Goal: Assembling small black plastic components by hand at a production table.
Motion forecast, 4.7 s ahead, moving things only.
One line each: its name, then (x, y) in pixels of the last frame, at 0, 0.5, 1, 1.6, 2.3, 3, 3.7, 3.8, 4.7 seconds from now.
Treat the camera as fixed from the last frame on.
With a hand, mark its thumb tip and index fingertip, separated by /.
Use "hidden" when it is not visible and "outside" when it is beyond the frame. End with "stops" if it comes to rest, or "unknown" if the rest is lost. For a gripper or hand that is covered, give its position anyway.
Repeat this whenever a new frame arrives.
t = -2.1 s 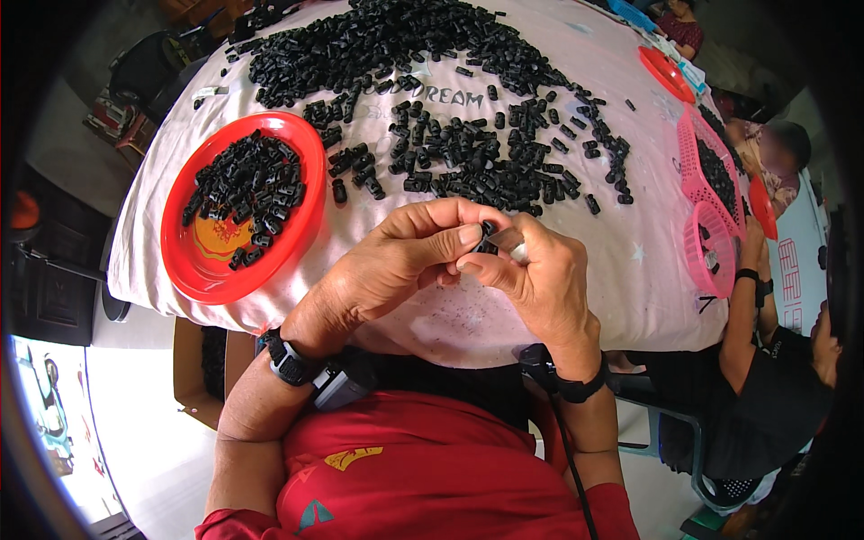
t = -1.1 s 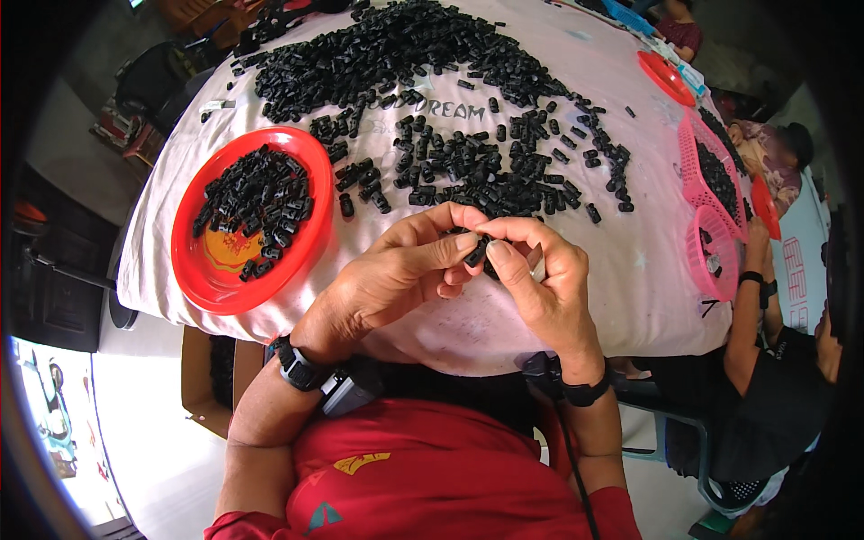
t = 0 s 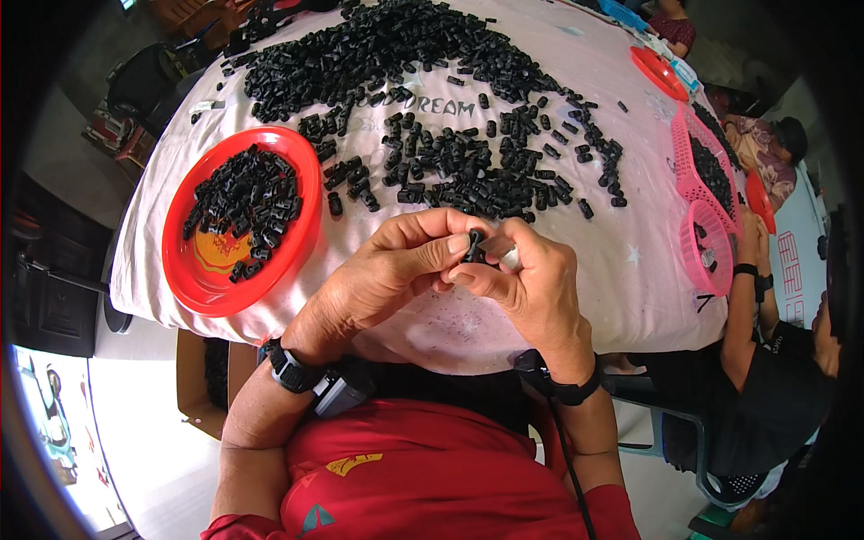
small black plastic component: (474, 246) (469, 245) (476, 248) (452, 218) (468, 227) (476, 233) (470, 231) stops
small blade with white wrapped handle: (506, 256) (498, 257) (506, 265) (523, 261) (522, 279) (532, 265) (525, 270) stops
left hand: (463, 238)/(490, 231) (458, 241)/(479, 236) (462, 243)/(487, 241) (435, 210)/(453, 208) (452, 218)/(471, 217) (453, 223)/(475, 213) (451, 207)/(475, 220) (450, 210)/(477, 222) (451, 216)/(479, 211)
right hand: (451, 276)/(495, 254) (451, 276)/(484, 253) (453, 284)/(487, 257) (466, 272)/(497, 245) (473, 251)/(491, 236) (482, 255)/(498, 225) (475, 257)/(488, 233) (478, 255)/(495, 228) (467, 259)/(503, 246)

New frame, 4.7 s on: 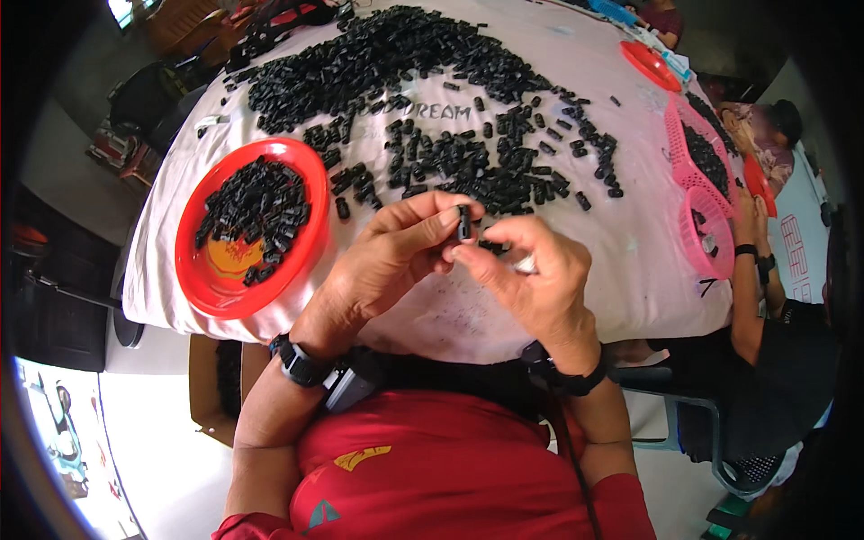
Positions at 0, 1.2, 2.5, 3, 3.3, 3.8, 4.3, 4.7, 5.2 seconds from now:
small blade with white wrapped handle: (522, 262) (496, 247) (503, 245) (499, 244) (494, 245) (515, 249) (529, 233) (530, 237) (522, 250)
left hand: (445, 213)/(472, 207) (456, 218)/(475, 207) (459, 231)/(481, 230) (458, 222)/(479, 224) (456, 219)/(477, 223) (455, 224)/(464, 224) (454, 221)/(466, 214) (441, 209)/(457, 217) (443, 210)/(461, 210)
right hand: (462, 251)/(496, 237) (445, 267)/(487, 246) (451, 266)/(494, 246) (448, 262)/(497, 251) (446, 260)/(491, 248) (463, 250)/(472, 219) (483, 226)/(477, 211) (487, 224)/(480, 222) (468, 244)/(478, 220)

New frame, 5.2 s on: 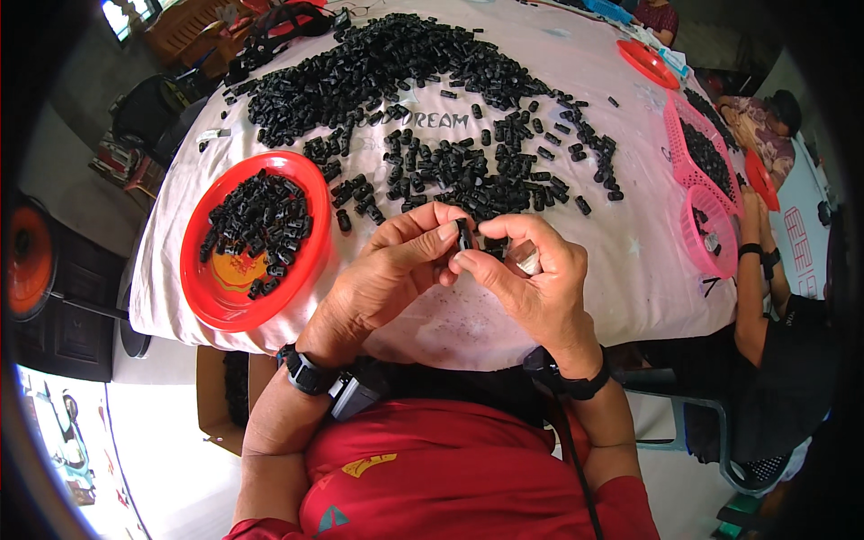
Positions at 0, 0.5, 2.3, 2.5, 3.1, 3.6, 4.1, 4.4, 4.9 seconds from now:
small blade with white wrapped handle: (527, 259) (494, 288) (532, 252) (507, 255) (507, 253) (506, 254) (497, 256) (498, 256) (527, 259)
left hand: (448, 221)/(466, 220) (450, 228)/(468, 225) (453, 232)/(478, 224) (456, 234)/(477, 223) (461, 241)/(482, 228) unknown
right hand: (473, 255)/(483, 231) (473, 257)/(477, 233) (486, 246)/(500, 248) (455, 278)/(489, 257) (455, 280)/(500, 258) (454, 280)/(494, 255) (450, 277)/(493, 258) (452, 276)/(495, 260) (483, 251)/(486, 232)

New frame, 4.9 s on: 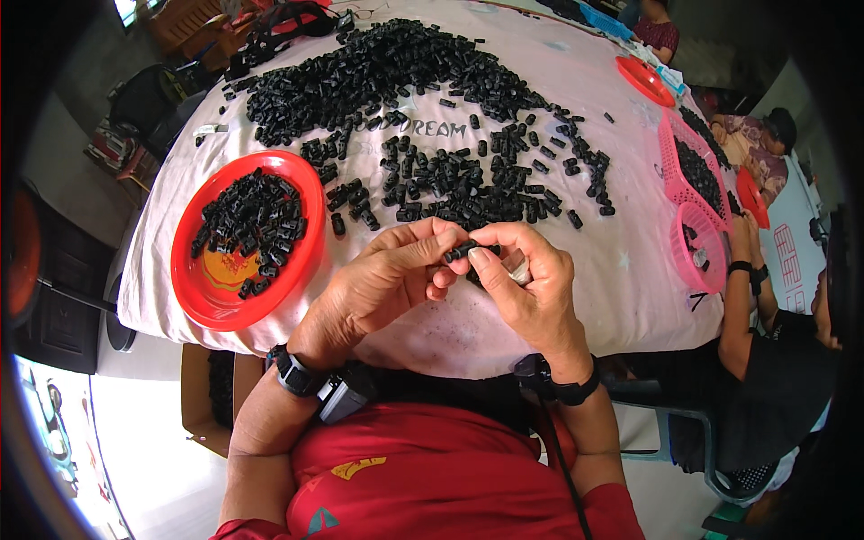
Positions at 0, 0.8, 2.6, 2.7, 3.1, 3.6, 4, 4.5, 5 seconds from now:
small blade with white wrapped handle: (518, 269) (500, 263) (490, 277) (490, 277) (511, 266) (509, 264) (513, 266) (524, 267) (489, 292)
left hand: (447, 235)/(467, 231) (455, 244)/(476, 244) (452, 245)/(458, 248) (453, 248)/(456, 250) (441, 241)/(455, 240) (445, 243)/(460, 236) (454, 251)/(469, 250) (446, 234)/(467, 233) (448, 235)/(467, 234)
right hand: (476, 260)/(480, 241) (452, 281)/(487, 264) (465, 280)/(475, 249) (464, 282)/(473, 250) (471, 265)/(479, 239) (469, 265)/(470, 235) (474, 259)/(469, 239) (473, 261)/(485, 240) (465, 263)/(469, 234)

